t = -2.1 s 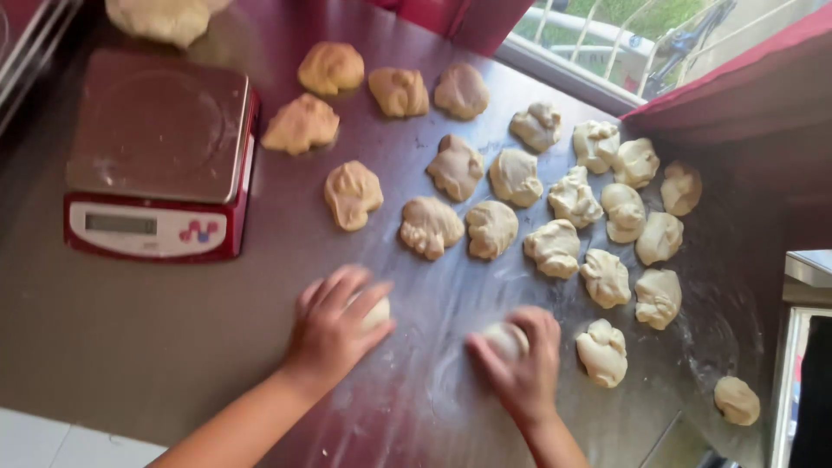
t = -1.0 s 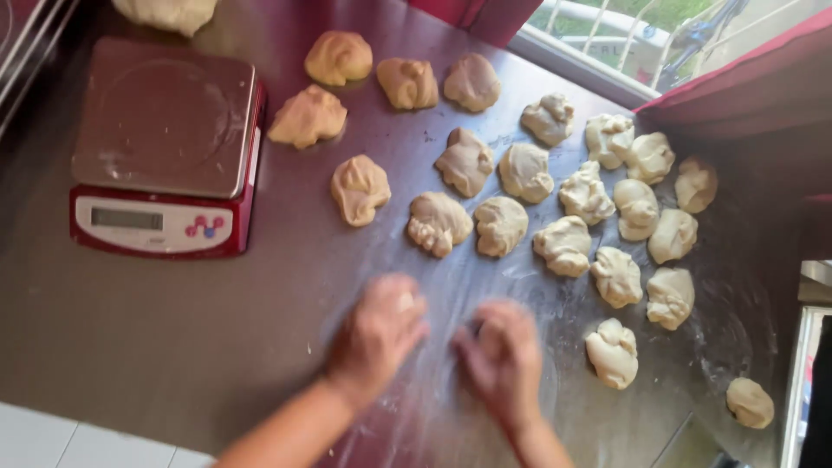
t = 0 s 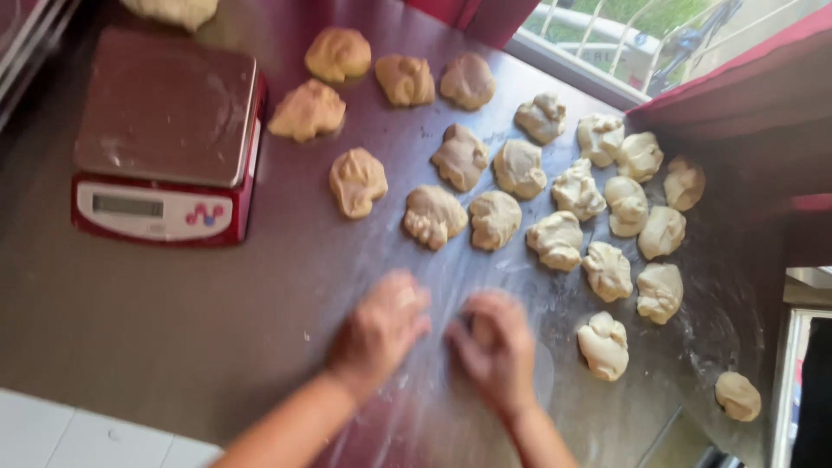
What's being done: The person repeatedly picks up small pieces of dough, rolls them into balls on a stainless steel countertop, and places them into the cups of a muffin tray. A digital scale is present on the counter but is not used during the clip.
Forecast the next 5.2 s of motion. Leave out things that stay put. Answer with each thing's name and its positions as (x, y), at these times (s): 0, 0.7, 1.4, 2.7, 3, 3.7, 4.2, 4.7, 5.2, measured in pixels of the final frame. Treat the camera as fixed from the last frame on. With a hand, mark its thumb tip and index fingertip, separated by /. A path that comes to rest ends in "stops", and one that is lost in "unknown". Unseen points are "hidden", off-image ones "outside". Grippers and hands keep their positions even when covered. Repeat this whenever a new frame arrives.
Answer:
dough ball: (402, 303) (413, 318) (409, 346) (427, 345) (427, 330) (421, 350) (421, 343) (432, 326) outside
dough ball: (484, 330) (477, 350) (478, 369) (483, 366) (483, 351) (492, 372) (506, 348) (390, 309) (253, 262)
left hand: (424, 329)/(423, 300) (430, 340)/(430, 317) (426, 311)/(426, 296) (444, 313)/(437, 300) (433, 305)/(430, 283) (427, 360)/(432, 344) (437, 361)/(427, 308) (440, 339)/(440, 337) outside
right hand: (453, 330)/(473, 310) (447, 353)/(464, 329) (467, 335)/(487, 313) (471, 337)/(489, 316) (476, 340)/(495, 316) (467, 381)/(477, 355) (503, 360)/(540, 293) unknown

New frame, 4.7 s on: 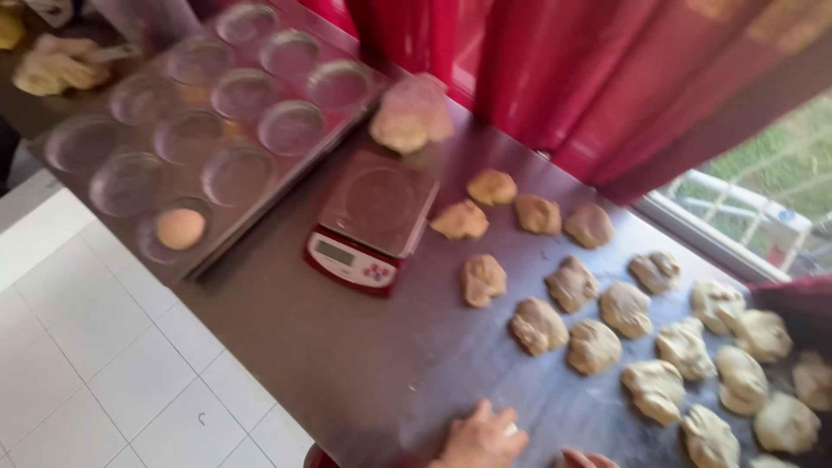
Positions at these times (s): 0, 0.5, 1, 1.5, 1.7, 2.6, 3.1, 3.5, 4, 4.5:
dough ball: (506, 430) (249, 278) (119, 169) (133, 177) (141, 182) hidden hidden hidden hidden hidden
dough ball: (484, 394) (398, 320) (226, 162) (231, 169) (222, 163) hidden hidden hidden hidden hidden
dough piece: (571, 283) (571, 283) (571, 283) (571, 283) (571, 283) (571, 283) (591, 286) (620, 248) (485, 422) (470, 435)
dough piece: (654, 270) (654, 270) (654, 270) (654, 270) (654, 270) (654, 270) (672, 267) (734, 272) outside outside
left hand: (511, 447)/(511, 444) (245, 298)/(260, 272) (118, 186)/(126, 159) (141, 191)/(137, 166) (150, 196)/(139, 166) (561, 270)/(586, 231) (589, 309)/(616, 282) (619, 270)/(632, 243) outside/(510, 417) outside/(491, 450)

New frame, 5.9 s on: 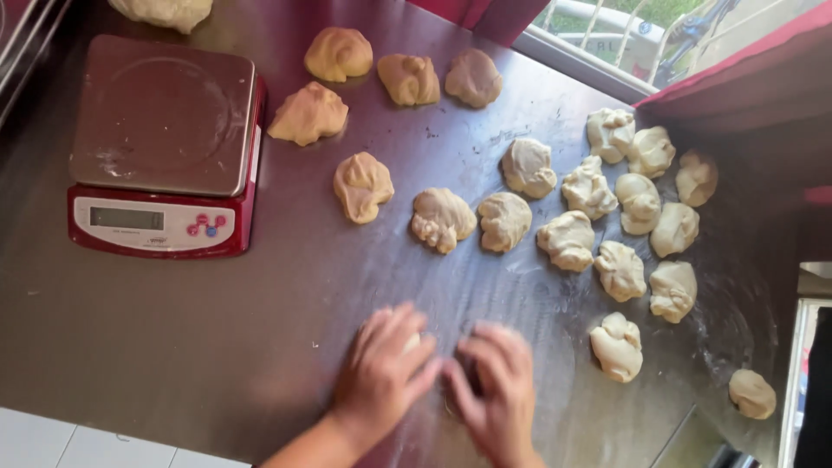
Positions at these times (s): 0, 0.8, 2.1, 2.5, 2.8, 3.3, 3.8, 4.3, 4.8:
dough piece: (408, 344) (384, 356) (409, 274) (429, 320) (411, 303) (417, 346) (410, 320) (429, 333) (406, 352)
dough piece: (471, 371) (499, 379) (513, 303) (486, 355) (521, 323) (494, 374) (515, 337) (490, 343) (517, 369)
left hand: (420, 352)/(428, 327) (411, 374)/(415, 344) (433, 315)/(438, 284) (435, 346)/(442, 318) (430, 319)/(437, 289) (434, 391)/(447, 359) (424, 336)/(433, 302) (453, 351)/(464, 323) (406, 377)/(421, 352)
right hand: (473, 331)/(499, 315) (479, 393)/(502, 366) (475, 318)/(503, 296) (465, 349)/(486, 326) (493, 328)/(524, 310) (466, 376)/(484, 355) (485, 352)/(515, 328) (472, 328)/(492, 312) (482, 379)/(508, 353)

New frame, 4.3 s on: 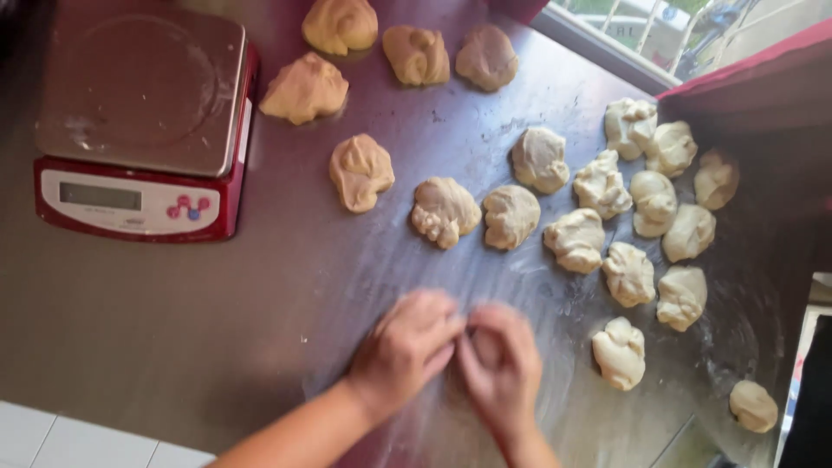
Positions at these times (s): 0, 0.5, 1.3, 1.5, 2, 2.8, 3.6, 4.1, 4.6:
dough piece: (422, 331) (397, 350) (420, 297) (399, 343) (425, 317) (420, 340) outside outside outside
dough piece: (486, 347) (510, 376) (517, 323) (514, 374) (492, 350) (511, 350) (158, 220) outside outside
left hand: (447, 350)/(460, 322) (397, 375)/(414, 350) (438, 327)/(441, 299) (420, 371)/(431, 352) (441, 338)/(443, 305) (454, 364)/(436, 314) unknown
right hand: (468, 326)/(490, 311) (476, 379)/(504, 354) (491, 321)/(522, 306) (482, 373)/(508, 350) (476, 335)/(503, 311) (479, 372)/(514, 317) unknown

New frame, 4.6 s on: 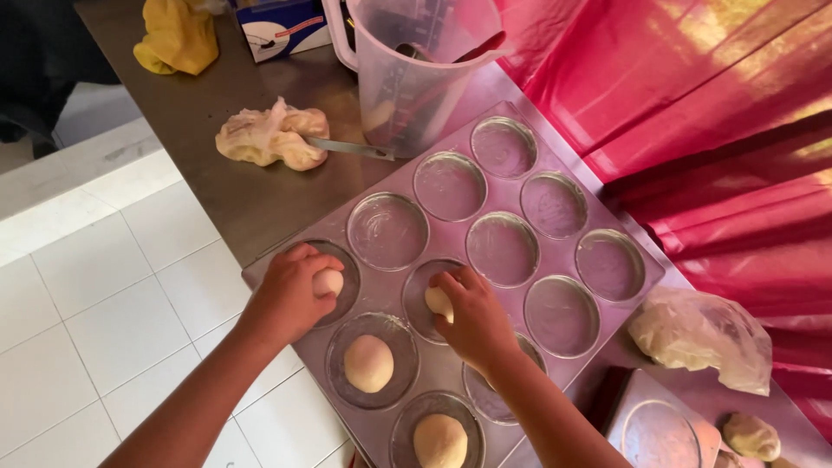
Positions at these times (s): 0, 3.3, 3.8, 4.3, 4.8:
left hand: (328, 300)/(336, 269) outside outside outside outside
right hand: (440, 321)/(434, 283) outside outside outside outside

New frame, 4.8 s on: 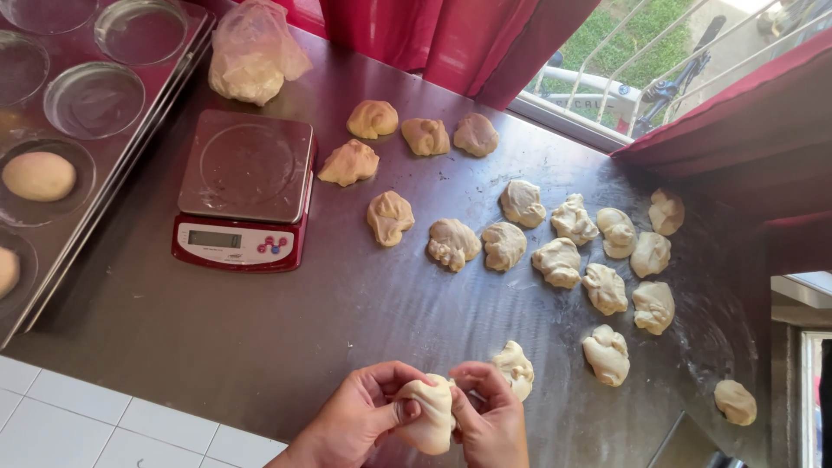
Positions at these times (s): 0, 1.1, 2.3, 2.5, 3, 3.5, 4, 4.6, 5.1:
dough piece: (428, 411) (427, 403) (419, 347) (439, 323) (434, 330) (399, 362) (405, 326) (408, 342) (406, 309)
dough piece: (511, 369) (511, 369) (497, 389) (508, 339) (486, 351) (493, 373) (511, 333) (492, 367) (511, 329)
left hand: (418, 402)/(428, 382) (430, 384)/(428, 347) (434, 380)/(439, 351) (458, 341)/(455, 317) (443, 351)/(452, 328) (414, 369)/(401, 352) (417, 360)/(422, 325) (426, 362)/(428, 335) (419, 339)/(427, 317)
right hand: (449, 391)/(453, 377) (434, 417)/(439, 412) (481, 398)/(502, 372) (490, 340)/(515, 323) (465, 351)/(485, 336) (487, 366)/(493, 361) (489, 328)/(513, 313) (472, 376)/(494, 352) (487, 331)/(515, 312)

